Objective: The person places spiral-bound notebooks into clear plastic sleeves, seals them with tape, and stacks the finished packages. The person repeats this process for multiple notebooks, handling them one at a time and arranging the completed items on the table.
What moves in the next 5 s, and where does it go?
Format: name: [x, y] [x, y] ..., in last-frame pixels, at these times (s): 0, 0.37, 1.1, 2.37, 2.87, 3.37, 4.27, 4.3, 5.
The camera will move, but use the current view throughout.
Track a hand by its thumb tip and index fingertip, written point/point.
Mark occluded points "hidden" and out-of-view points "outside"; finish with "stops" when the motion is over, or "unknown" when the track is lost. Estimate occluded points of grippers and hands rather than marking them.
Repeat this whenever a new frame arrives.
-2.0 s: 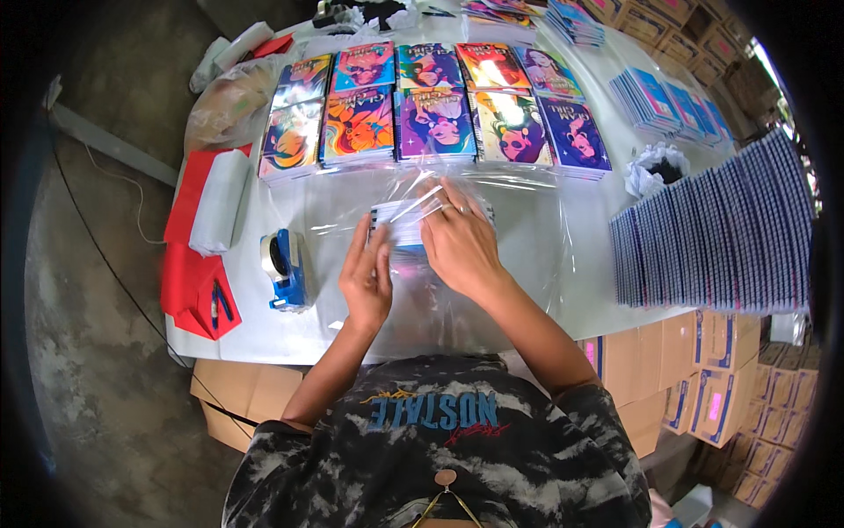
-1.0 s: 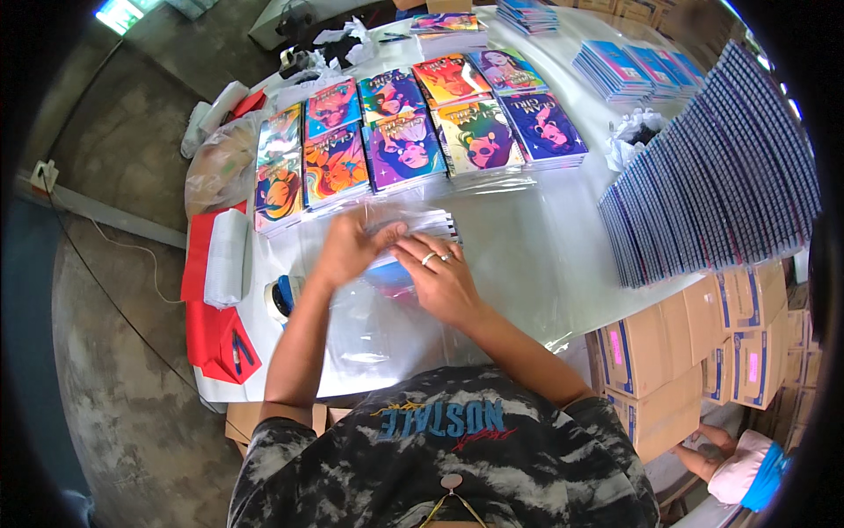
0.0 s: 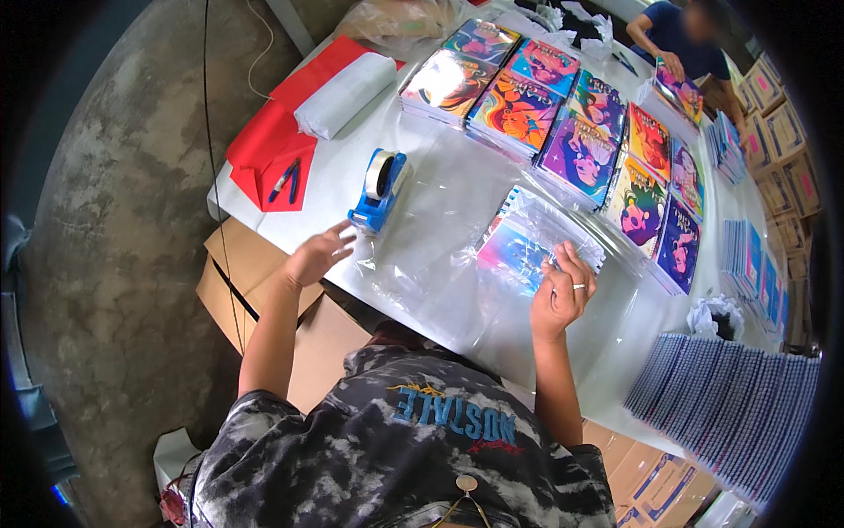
tall stack of wrapped notebooks: [723, 407] [723, 407] [723, 407] [723, 407] [723, 407] [681, 438] [766, 433] [767, 433] [776, 432]
left hand: [336, 230]/[348, 230] [489, 244]/[491, 272] [528, 272]/[515, 292] unknown
right hand: [550, 260]/[544, 270] [546, 263]/[543, 268] [546, 274]/[562, 236] unknown

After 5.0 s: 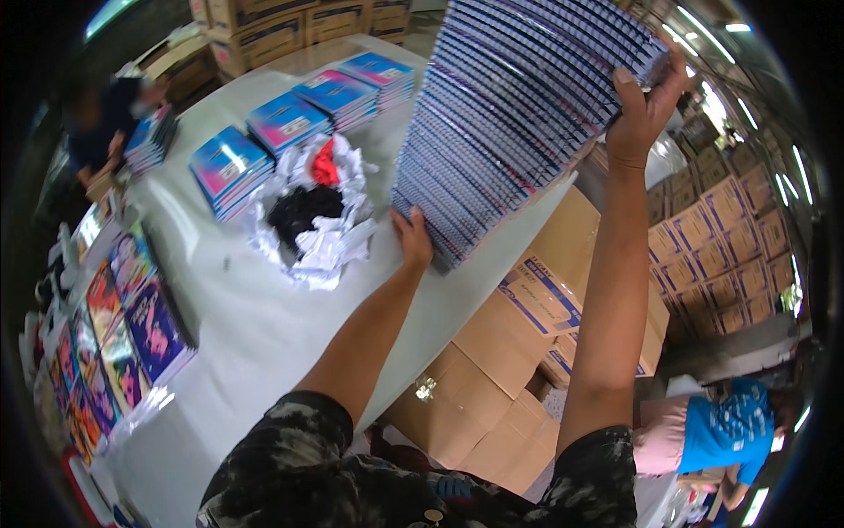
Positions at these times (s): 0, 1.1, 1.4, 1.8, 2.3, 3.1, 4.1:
plastic-wrapped bundle of spiral notebooks: [580, 29] [463, 33] stops
tall stack of wrapped notebooks: [508, 125] [446, 175] stops
clear plastic wrapping sheet: hidden [170, 484] [189, 465] [214, 461] stops
dark purple Glam Girl notebook: [154, 330] [154, 330] [154, 330] [154, 330] [187, 304] [117, 408] [150, 476]
cream Glam Girl notebook with sunglasses girl: [123, 363] [123, 363] [123, 363] [123, 363] [123, 363] [152, 343] [178, 480]
left hand: [415, 209]/[390, 207] [176, 516]/[156, 510] [175, 517]/[158, 512] [151, 513]/[141, 508] [105, 420]/[94, 408] [156, 352]/[133, 330] [152, 490]/[148, 476]
right hand: [619, 67]/[657, 36] [224, 463]/[219, 433] [227, 464]/[219, 433] [208, 442]/[202, 415] [196, 299]/[211, 279] [159, 427]/[158, 397] [181, 463]/[176, 467]

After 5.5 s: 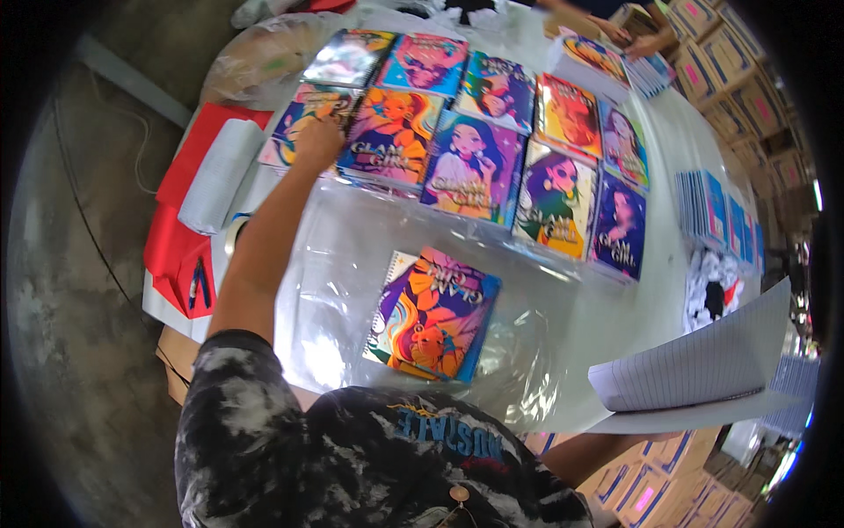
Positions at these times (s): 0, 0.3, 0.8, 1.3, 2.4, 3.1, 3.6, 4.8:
violet Glam Girl notebook: [692, 370] [653, 429] [446, 319] [446, 319] hidden hidden hidden hidden
rainbow-haired Glam Girl notebook: [306, 127] [411, 210] [386, 317] [386, 317] hidden hidden hidden hidden
teal and purple Glam Girl notebook: [497, 90] [497, 90] [497, 90] [538, 85] [534, 239] [448, 312] [453, 310] hidden
red-orange Glam Girl notebook: [567, 116] [567, 116] [567, 116] [588, 109] [474, 187] [448, 256] [446, 259] hidden
pink and blue Glam Girl notebook: [423, 63] [423, 63] [423, 63] [440, 60] [437, 333] hidden hidden hidden
multicolour Glam Girl notebook: [348, 58] [348, 58] [348, 58] [392, 52] [309, 224] hidden hidden hidden
lilac and green Glam Girl notebook: [622, 141] [622, 141] [622, 141] [622, 141] [622, 141] [622, 141] [630, 142] [454, 356]
left hand: [340, 130]/[323, 123] [371, 235]/[379, 217] [376, 82]/[379, 55] [441, 67]/[423, 51] [253, 270]/[243, 261] [440, 334]/[445, 299] [440, 340]/[446, 306] [378, 413]/[371, 318]
right hand: [703, 402]/[707, 379] [671, 372]/[669, 362] [534, 158]/[544, 151] [561, 99]/[580, 108] [547, 264]/[550, 238] [478, 328]/[496, 323] [621, 160]/[615, 147] [450, 420]/[515, 352]

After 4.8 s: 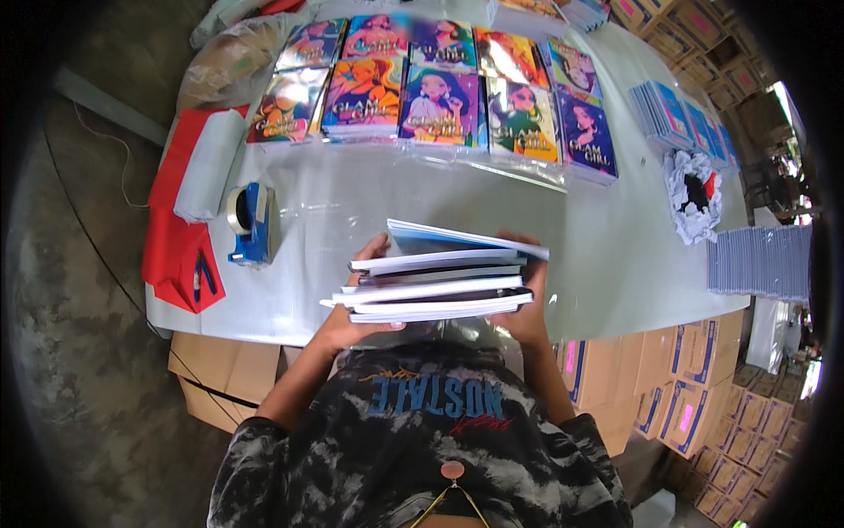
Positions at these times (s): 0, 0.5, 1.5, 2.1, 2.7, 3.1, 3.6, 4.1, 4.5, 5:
clear plastic wrapping sheet: [415, 238] [415, 238] [415, 238] [434, 251] [438, 248] [451, 247] [432, 254] [430, 252] [431, 254] [447, 249]
bundle of spiral notebooks with blue-pink cover: [438, 277] [456, 269] [443, 233] [443, 233] [443, 233] [443, 233] [436, 242] [434, 244] [433, 246] [445, 239]
left hand: [407, 329]/[379, 238] [428, 319]/[401, 235] [376, 234]/[355, 234] [349, 227]/[340, 218] [374, 254]/[363, 266] [426, 246]/[419, 256] [453, 274]/[461, 245] [430, 122]/[407, 98] [424, 231]/[419, 198] [430, 369]/[440, 352]
right hand: [481, 314]/[521, 235] [485, 316]/[525, 238] [516, 255]/[528, 256] [547, 248]/[549, 245] [554, 245]/[551, 247] [529, 239]/[531, 247] [450, 256]/[444, 259] [434, 248]/[439, 250] [421, 251]/[427, 250] [439, 267]/[434, 266]

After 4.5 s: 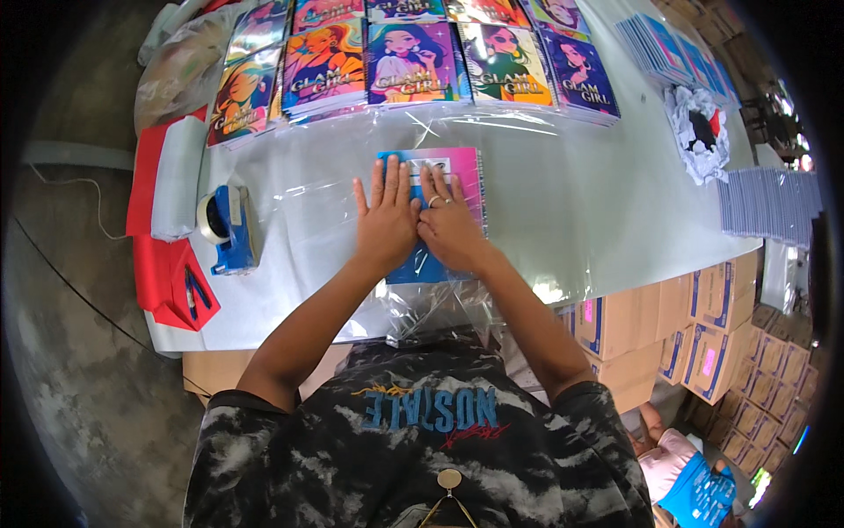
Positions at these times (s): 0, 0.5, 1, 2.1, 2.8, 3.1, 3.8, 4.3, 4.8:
clear plastic wrapping sheet: [429, 222] [412, 230] [412, 236] [433, 230] [441, 232] [455, 228] [428, 191] [441, 191] [461, 179]
bundle of spiral notebooks with blue-pink cover: [429, 214] [439, 206] [439, 204] [426, 206] [428, 194] [431, 191] [418, 176] [421, 176] [421, 170]
left hand: [415, 201]/[404, 166] [444, 352]/[451, 333] [278, 258]/[252, 267] [373, 212]/[336, 201] [367, 208]/[362, 183] [342, 184]/[344, 169] [360, 204]/[341, 179] [452, 203]/[406, 144] [393, 137]/[390, 120]
right hand: [416, 224]/[422, 221] [438, 239]/[433, 238] [438, 233]/[425, 172] [432, 215]/[459, 135] [482, 159]/[474, 148] [497, 156]/[497, 151] [452, 153]/[476, 117] [440, 181]/[456, 137] [423, 198]/[406, 172]

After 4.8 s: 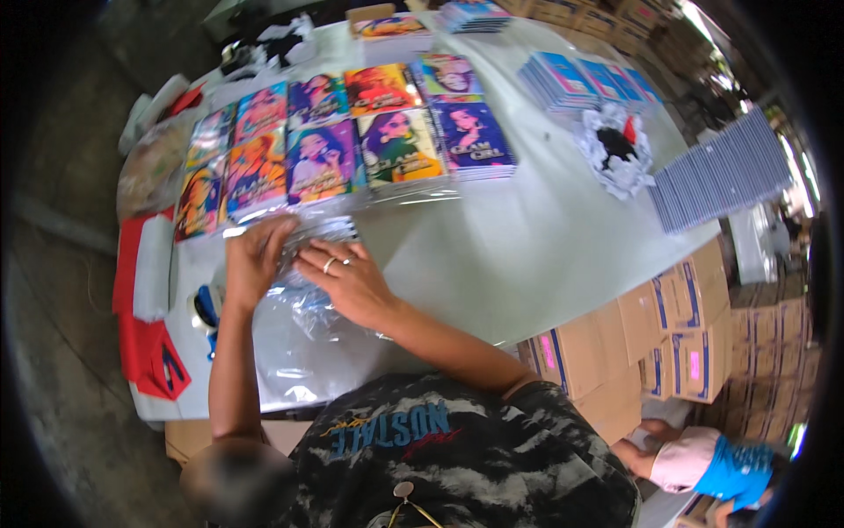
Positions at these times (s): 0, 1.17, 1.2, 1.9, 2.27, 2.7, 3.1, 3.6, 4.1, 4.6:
clear plastic wrapping sheet: [316, 261] [313, 275] [314, 274] [318, 264] [293, 277] [296, 272] [267, 300] [295, 272] [292, 258] [295, 269]
bundle of spiral notebooks with blue-pink cover: [320, 257] [315, 269] [316, 269] [321, 261] [290, 271] [300, 275] [290, 284] [290, 284] [278, 281] [282, 276]
left hand: [290, 235]/[288, 221] [217, 379]/[220, 380] [214, 381]/[216, 384] [320, 290]/[321, 317] [363, 319]/[374, 309] [276, 282]/[227, 259] [181, 287]/[130, 245] [206, 251]/[208, 239] [280, 281]/[269, 265] [252, 264]/[220, 224]
right hand: [321, 279]/[304, 261] [331, 268]/[330, 279] [329, 270]/[328, 280] [335, 279]/[302, 264] [283, 288]/[272, 226] [313, 269]/[315, 229] [360, 160]/[375, 143] [318, 368]/[298, 340] [292, 249]/[286, 215] [309, 284]/[294, 265]

